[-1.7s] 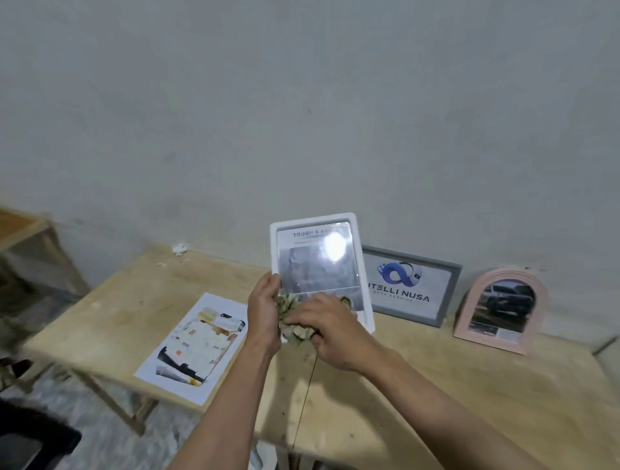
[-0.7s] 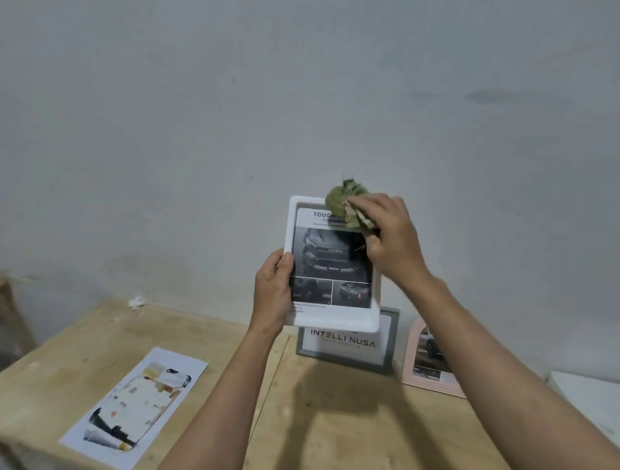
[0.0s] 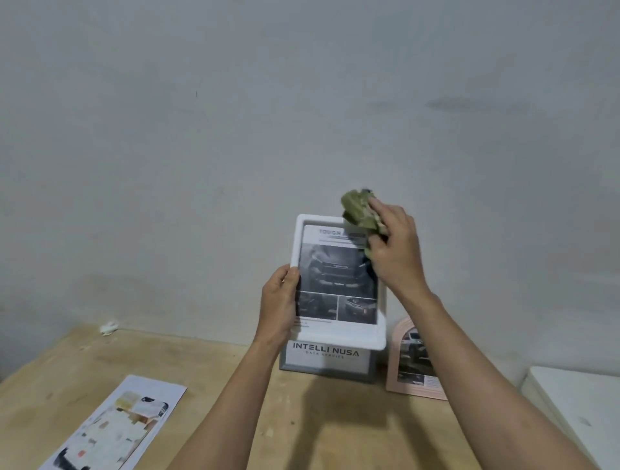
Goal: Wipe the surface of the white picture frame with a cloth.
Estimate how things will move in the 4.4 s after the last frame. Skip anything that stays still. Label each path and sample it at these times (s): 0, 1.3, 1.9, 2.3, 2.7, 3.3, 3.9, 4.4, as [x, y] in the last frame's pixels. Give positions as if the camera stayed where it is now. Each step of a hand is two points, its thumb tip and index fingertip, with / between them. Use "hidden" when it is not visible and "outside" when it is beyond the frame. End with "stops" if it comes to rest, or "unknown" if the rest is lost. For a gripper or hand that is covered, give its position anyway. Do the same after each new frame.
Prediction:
white picture frame: [338, 281] [324, 264] [316, 264] [342, 257] [323, 268] [306, 258] [329, 267] [322, 264]
green cloth: [362, 213] [324, 214] [335, 294] [301, 246] [305, 310] [282, 309] [316, 208] [338, 251]
left hand: [295, 267]/[309, 274] [284, 251]/[298, 257] [272, 252]/[288, 261] [287, 240]/[313, 247] [284, 258]/[293, 266] [265, 243]/[274, 249] [303, 262]/[301, 252] [295, 258]/[293, 251]
right hand: [375, 240]/[369, 201] [347, 245]/[325, 220] [355, 293]/[326, 262] [315, 279]/[297, 242] [320, 313]/[295, 302] [298, 320]/[277, 312] [340, 233]/[323, 198] [359, 291]/[345, 252]

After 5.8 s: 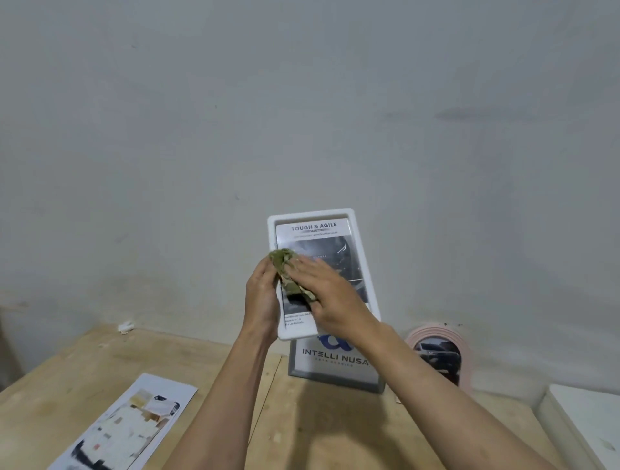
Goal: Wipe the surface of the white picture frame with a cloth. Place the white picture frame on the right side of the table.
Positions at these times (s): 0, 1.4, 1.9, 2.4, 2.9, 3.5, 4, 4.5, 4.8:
white picture frame: [322, 272] [280, 287] [195, 279] [163, 316] [179, 323] [197, 348] [204, 344] [257, 367] [335, 375]
green cloth: [292, 274] [299, 274] [188, 343] [190, 319] [237, 313] [245, 363] stops
left hand: [281, 260]/[293, 261] [236, 276]/[250, 285] [150, 276]/[165, 280] [121, 302]/[138, 304] [147, 317]/[157, 320] [170, 347]/[174, 350] [178, 340]/[175, 344] [223, 351]/[229, 362] [301, 349]/[308, 366]
right hand: [310, 293]/[285, 261] [327, 291]/[300, 271] [188, 359]/[158, 339] [177, 318]/[154, 295] [232, 304]/[224, 293] [240, 364]/[241, 351] [233, 333]/[227, 341] [287, 365]/[283, 360] [367, 374]/[361, 371]

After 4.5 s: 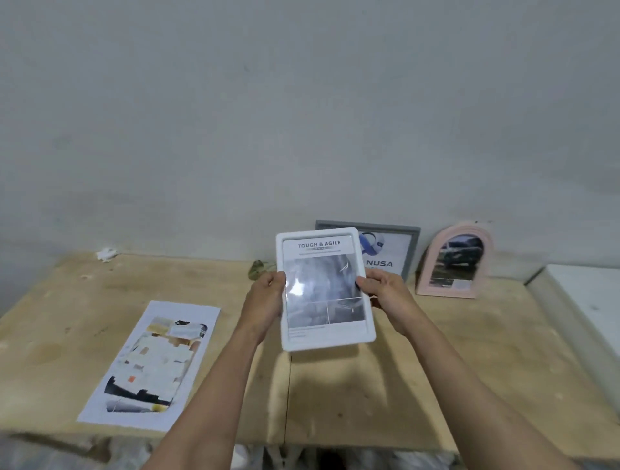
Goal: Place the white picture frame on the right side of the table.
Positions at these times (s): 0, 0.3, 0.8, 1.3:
white picture frame: [325, 288] [414, 287] [552, 282] [572, 279]
left hand: [281, 275]/[290, 286] [373, 265]/[378, 280] [528, 258]/[529, 268] [549, 260]/[548, 263]
right hand: [357, 282]/[350, 277] [451, 284]/[443, 281] [591, 290]/[582, 287] [605, 293]/[602, 287]

